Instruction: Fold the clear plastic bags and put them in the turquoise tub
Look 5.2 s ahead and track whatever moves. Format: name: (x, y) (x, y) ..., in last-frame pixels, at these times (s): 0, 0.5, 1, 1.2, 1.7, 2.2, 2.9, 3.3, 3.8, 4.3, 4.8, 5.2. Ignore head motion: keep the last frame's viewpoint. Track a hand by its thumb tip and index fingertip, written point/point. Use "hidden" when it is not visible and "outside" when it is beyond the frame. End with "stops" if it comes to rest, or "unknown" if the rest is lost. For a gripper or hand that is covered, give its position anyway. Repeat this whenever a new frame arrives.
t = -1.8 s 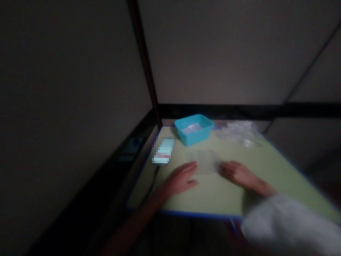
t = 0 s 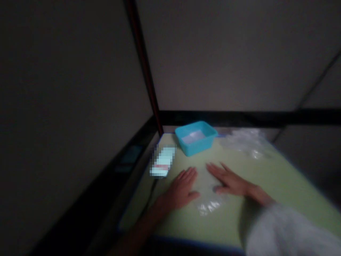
clear plastic bag: (206, 191) (207, 191) (208, 191) (208, 190) (206, 189) (204, 176) (204, 176) (204, 176) (202, 174) (204, 176) (203, 176) (204, 184)
left hand: (198, 196)/(199, 174) (204, 192)/(211, 185) (203, 193)/(211, 185) (203, 193)/(211, 186) (192, 188)/(196, 188) (188, 182)/(191, 176) (188, 183)/(187, 166) (188, 178)/(188, 165) (221, 185)/(211, 167) (210, 187)/(199, 168) (195, 189)/(194, 168) (184, 175)/(188, 163)
right hand: (216, 192)/(207, 169) (232, 204)/(229, 204) unknown

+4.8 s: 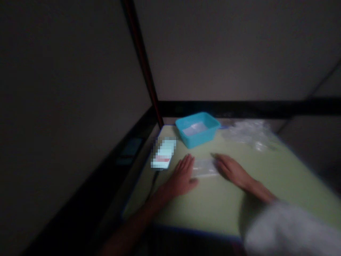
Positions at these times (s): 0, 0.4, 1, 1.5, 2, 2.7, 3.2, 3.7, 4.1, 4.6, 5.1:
clear plastic bag: (204, 168) (205, 175) (205, 175) (206, 175) (206, 172) (207, 169) (207, 169) (202, 170) (203, 169) (206, 173) (206, 170)
left hand: (196, 180)/(195, 160) (185, 167)/(189, 155) (204, 188)/(202, 167) (205, 197)/(207, 183) (202, 183)/(206, 182) (198, 175)/(199, 181) (196, 172)/(192, 154) (196, 171)/(191, 154) (198, 171)/(201, 159) (209, 182)/(206, 166) (207, 183)/(204, 163)
right hand: (218, 164)/(213, 156) (223, 185)/(218, 185) (220, 188)/(220, 190) (221, 187)/(215, 186) (220, 192)/(215, 185) (213, 169)/(217, 170) (217, 162)/(215, 159) (205, 180)/(201, 165) (205, 180)/(202, 162) (208, 181)/(204, 163) (208, 181)/(204, 163)

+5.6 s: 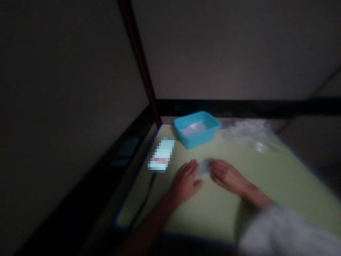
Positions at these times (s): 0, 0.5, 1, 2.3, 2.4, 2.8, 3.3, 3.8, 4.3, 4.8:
clear plastic bag: (204, 168) (212, 167) (212, 171) (218, 161) (224, 156) (241, 132) (228, 155) (224, 158) stops
turquoise plastic tub: (197, 129) (197, 129) (197, 129) (198, 129) (199, 129) (217, 144) (222, 153) (222, 155) (223, 156) (222, 153)
left hand: (200, 180)/(200, 165) (202, 173)/(202, 183) (202, 170)/(203, 177) (185, 136)/(183, 141) (185, 138)/(184, 142) (189, 151)/(188, 155) (192, 156)/(189, 161) (190, 156)/(187, 162) (190, 156)/(187, 161) (190, 155)/(188, 158)
right hand: (213, 175)/(209, 175) (214, 165)/(217, 161) (213, 166)/(217, 161) (220, 160)/(224, 155) (226, 155)/(230, 151) (243, 134)/(247, 132) (234, 154)/(221, 149) (229, 160)/(219, 157) (230, 164)/(218, 163) (230, 152)/(220, 153)

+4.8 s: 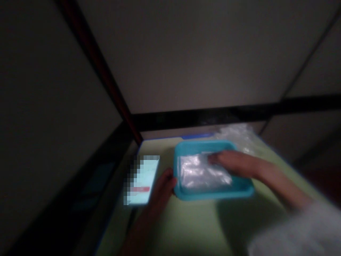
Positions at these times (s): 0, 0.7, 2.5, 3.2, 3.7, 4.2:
clear plastic bag: (213, 173) (205, 168) hidden hidden hidden hidden
turquoise plastic tub: (212, 170) (205, 166) (185, 150) (184, 144) stops
clear plastic bag: hidden hidden (233, 137) (230, 138) (231, 139) (227, 204)
left hand: (177, 177)/(176, 181) (178, 174)/(175, 176) (171, 159)/(167, 165) unknown
right hand: (221, 165)/(210, 166) (224, 169)/(224, 176) (236, 142)/(240, 133) (240, 130)/(237, 127) (241, 119)/(240, 123) (241, 155)/(239, 162)

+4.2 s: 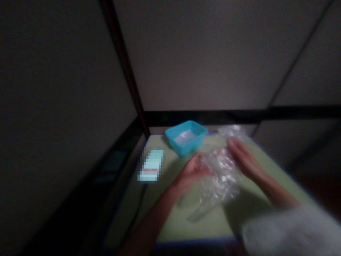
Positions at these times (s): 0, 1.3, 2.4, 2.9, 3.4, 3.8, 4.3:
clear plastic bag: (217, 178) (194, 192) (200, 177) (215, 180) (210, 181) (203, 172) (199, 174)
left hand: (213, 173)/(209, 156) (189, 174)/(182, 167) (171, 162)/(168, 169) (193, 178)/(192, 169) (201, 196)/(206, 177) (190, 183)/(184, 182) (178, 175)/(174, 172)
right hand: (228, 142)/(228, 149) (204, 176)/(202, 162) (210, 166)/(209, 155) (215, 172)/(205, 163) (218, 182)/(204, 163) (220, 178)/(207, 156) (215, 181)/(209, 160)

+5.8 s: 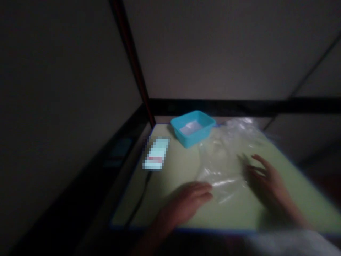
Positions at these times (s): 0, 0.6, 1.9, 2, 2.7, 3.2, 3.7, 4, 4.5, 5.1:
clear plastic bag: (221, 171) (220, 170) (213, 173) (214, 173) (216, 168) (216, 170) (214, 173) (214, 171) (213, 175) (206, 175)
left hand: (203, 200)/(216, 199) (204, 196)/(215, 186) (202, 175)/(198, 160) (201, 175)/(197, 160) (227, 197)/(222, 175) (215, 202)/(216, 178) (245, 188)/(233, 165) (229, 191)/(221, 169) (206, 197)/(198, 172) (211, 167)/(203, 153)
right hand: (250, 169)/(252, 155) (231, 194)/(220, 192) (217, 169)/(216, 154) (223, 168)/(221, 152) (231, 172)/(228, 156) (237, 171)/(235, 155) (230, 181)/(226, 164) (229, 181)/(227, 163) (230, 174)/(225, 156) (203, 159)/(196, 150)

